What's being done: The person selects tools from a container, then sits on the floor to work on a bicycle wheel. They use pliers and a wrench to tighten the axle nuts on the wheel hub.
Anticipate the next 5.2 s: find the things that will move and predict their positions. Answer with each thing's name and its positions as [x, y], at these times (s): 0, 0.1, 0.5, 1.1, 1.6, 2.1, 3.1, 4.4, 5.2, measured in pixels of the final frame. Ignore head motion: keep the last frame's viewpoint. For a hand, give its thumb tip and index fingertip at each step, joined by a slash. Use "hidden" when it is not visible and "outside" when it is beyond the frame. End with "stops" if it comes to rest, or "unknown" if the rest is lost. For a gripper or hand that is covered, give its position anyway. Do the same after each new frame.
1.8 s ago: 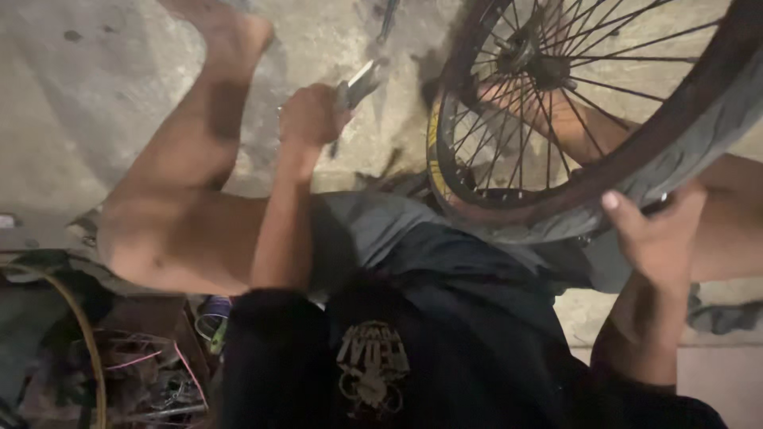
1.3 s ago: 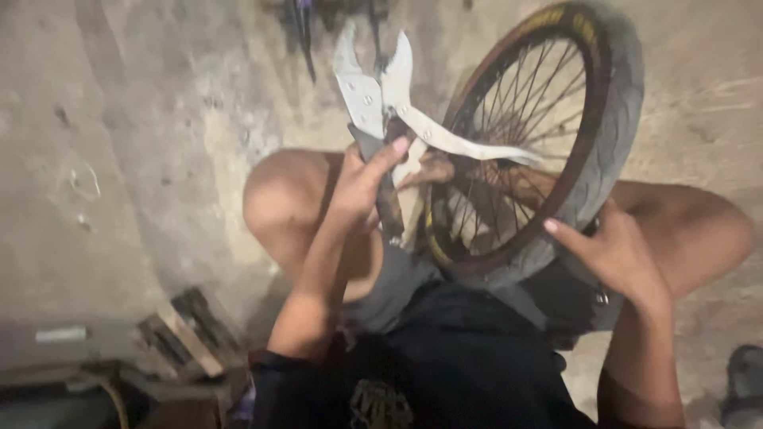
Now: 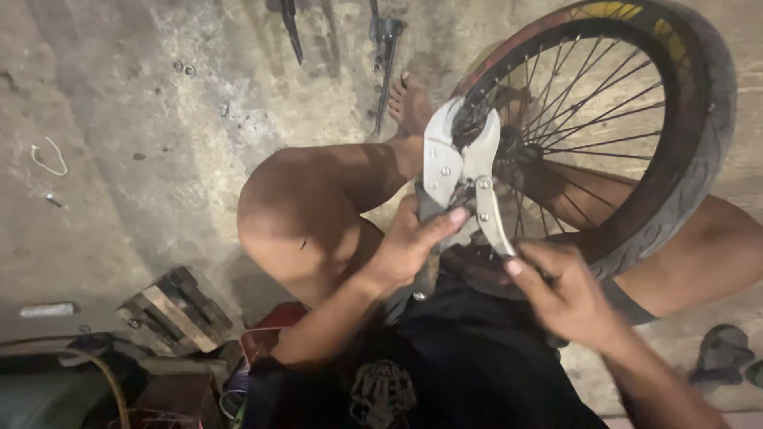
silver locking pliers: [455, 197] [456, 213] [447, 227] [406, 210] [421, 201] [419, 186] [435, 190] [441, 189] [423, 192]
silver open-end wrench: hidden hidden hidden [461, 267] [453, 281] [455, 311] [460, 310] [468, 309] [425, 297]
left hand: [456, 215]/[465, 194] [458, 227]/[471, 214] [466, 241]/[477, 220] [401, 244]/[446, 225] [431, 238]/[437, 224] [427, 210]/[422, 198] [443, 215]/[435, 201] [442, 209]/[439, 190] [416, 214]/[409, 219]
right hand: [513, 261]/[509, 262] [509, 265]/[500, 266] [476, 277]/[478, 261] [472, 269]/[467, 254] [441, 271]/[472, 227] [407, 304]/[411, 258] [409, 302]/[416, 253] [418, 292]/[420, 253] [420, 235]/[414, 221]

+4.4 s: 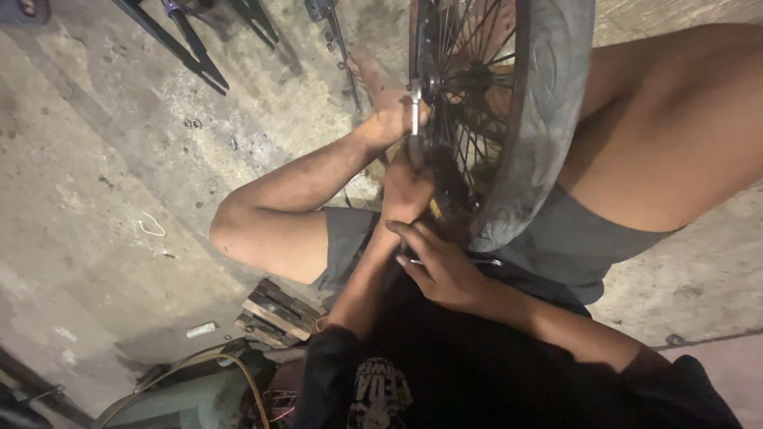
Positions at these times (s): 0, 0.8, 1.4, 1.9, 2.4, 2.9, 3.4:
silver locking pliers: [416, 143] [398, 154] [410, 137] [416, 134] [426, 133] stops
silver open-end wrench: [459, 262] [433, 257] [420, 255] [421, 243] [436, 244] stops
left hand: [423, 163]/[416, 144] [403, 177]/[403, 183] [422, 154]/[417, 129] [427, 147]/[414, 127] [437, 142]/[429, 144] [438, 142]/[428, 145] [442, 136]/[420, 110]
right hand: [401, 261]/[390, 222] [402, 200]/[398, 186] [434, 188]/[426, 166] [432, 172]/[402, 168] [439, 166]/[420, 169] [437, 166]/[420, 175] [435, 164]/[419, 167]

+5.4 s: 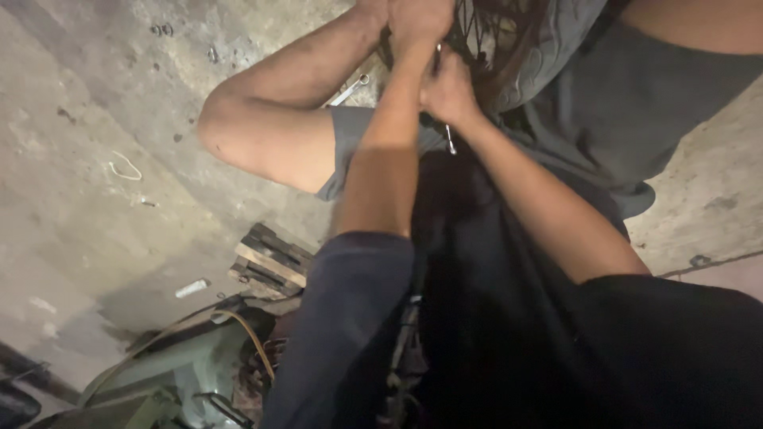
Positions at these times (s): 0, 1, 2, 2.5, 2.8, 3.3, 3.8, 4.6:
silver locking pliers: hidden [385, 34] [404, 127] hidden hidden hidden hidden hidden
spoked bicycle wheel with grey tire: [519, 36] outside outside outside outside outside outside outside
silver open-end wrench: [446, 119] [512, 7] outside outside outside outside outside outside
left hand: outside [404, 32]/[405, 22] [411, 43]/[400, 26] [420, 56]/[407, 39] [430, 60]/[414, 38] [422, 51]/[414, 38] [436, 56]/[422, 40] [392, 66]/[399, 49]
right hand: [412, 60]/[427, 48] [506, 10]/outside [486, 10]/outside outside outside outside [489, 24]/outside [500, 2]/outside

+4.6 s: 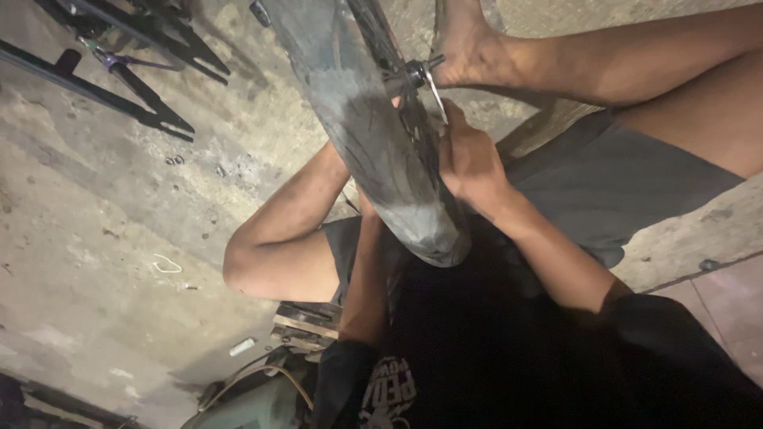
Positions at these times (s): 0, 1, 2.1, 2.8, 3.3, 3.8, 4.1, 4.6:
silver locking pliers: hidden hidden [330, 198] [354, 119] [337, 184] [347, 202] [356, 187] [376, 185]
spoked bicycle wheel with grey tire: [360, 95] [367, 97] [316, 127] [332, 89] [437, 37] stops
silver open-end wrench: [442, 112] [441, 104] [426, 79] [460, 187] [410, 208] [414, 204] [416, 202] [420, 199]
left hand: [371, 157]/[375, 139] [396, 158]/[385, 143] [360, 201]/[358, 188] [392, 129]/[390, 117] [344, 176]/[353, 166] [356, 210]/[355, 201] [358, 212]/[354, 191] [385, 232]/[390, 198]
right hand: [446, 135]/[447, 97] [439, 116]/[443, 110] [426, 77]/[427, 66] [435, 228]/[434, 172] [376, 206]/[363, 185] [387, 209]/[386, 178] [401, 204]/[407, 177] [413, 227]/[413, 208]

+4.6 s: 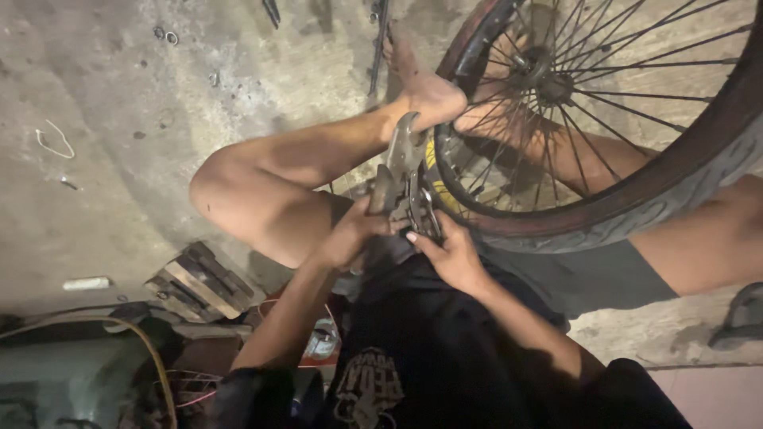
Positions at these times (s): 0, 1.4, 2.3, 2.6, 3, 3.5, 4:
silver locking pliers: [398, 185] [443, 200] [451, 204] [430, 169] [437, 142] [450, 148] [454, 144]
silver open-end wrench: [429, 217] hidden hidden [512, 256] [702, 350] hidden hidden
left hand: [388, 230]/[403, 203] [450, 257]/[428, 194] [451, 247]/[427, 173] [439, 218]/[417, 152] [441, 182]/[429, 118] [452, 184]/[426, 125] [456, 176]/[435, 126]
right hand: [411, 238]/[417, 222] [445, 229]/[439, 220] [443, 238]/[436, 232] [512, 283]/[497, 259] [711, 333]/[705, 271] [693, 319]/[706, 271] [680, 321]/[676, 277]

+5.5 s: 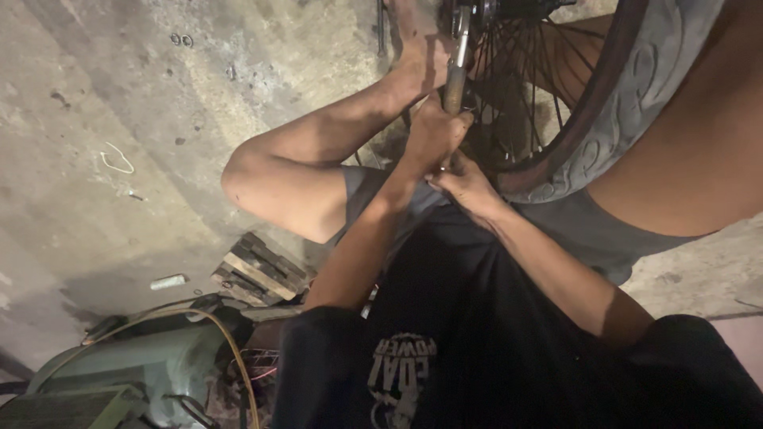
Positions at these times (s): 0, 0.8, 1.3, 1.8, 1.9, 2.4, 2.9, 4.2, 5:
silver locking pliers: [455, 81] [455, 88] [449, 91] [446, 89] [444, 86] [434, 72] [393, 161] [391, 183] hidden
spoked bicycle wheel with grey tire: [560, 42] [560, 42] [560, 42] [560, 42] [560, 42] [560, 42] [437, 8] [433, 28] [453, 29]
silver open-end wrench: hidden hidden hidden hidden hidden [471, 253] [552, 84] [482, 86] [502, 76]
left hand: [472, 117]/[461, 111] [468, 119]/[462, 118] [463, 104]/[447, 106] [459, 101]/[441, 97] [460, 100]/[443, 96] [448, 98]/[435, 87] [405, 108]/[420, 103] [413, 133]/[410, 120] [433, 136]/[425, 121]
right hand: [432, 176]/[432, 157] [430, 175]/[428, 154] [420, 164]/[424, 155] [419, 161]/[453, 127] [431, 147]/[453, 126] [491, 287]/[486, 245] [554, 103]/[536, 101] [485, 100]/[475, 108] [509, 89]/[506, 89]

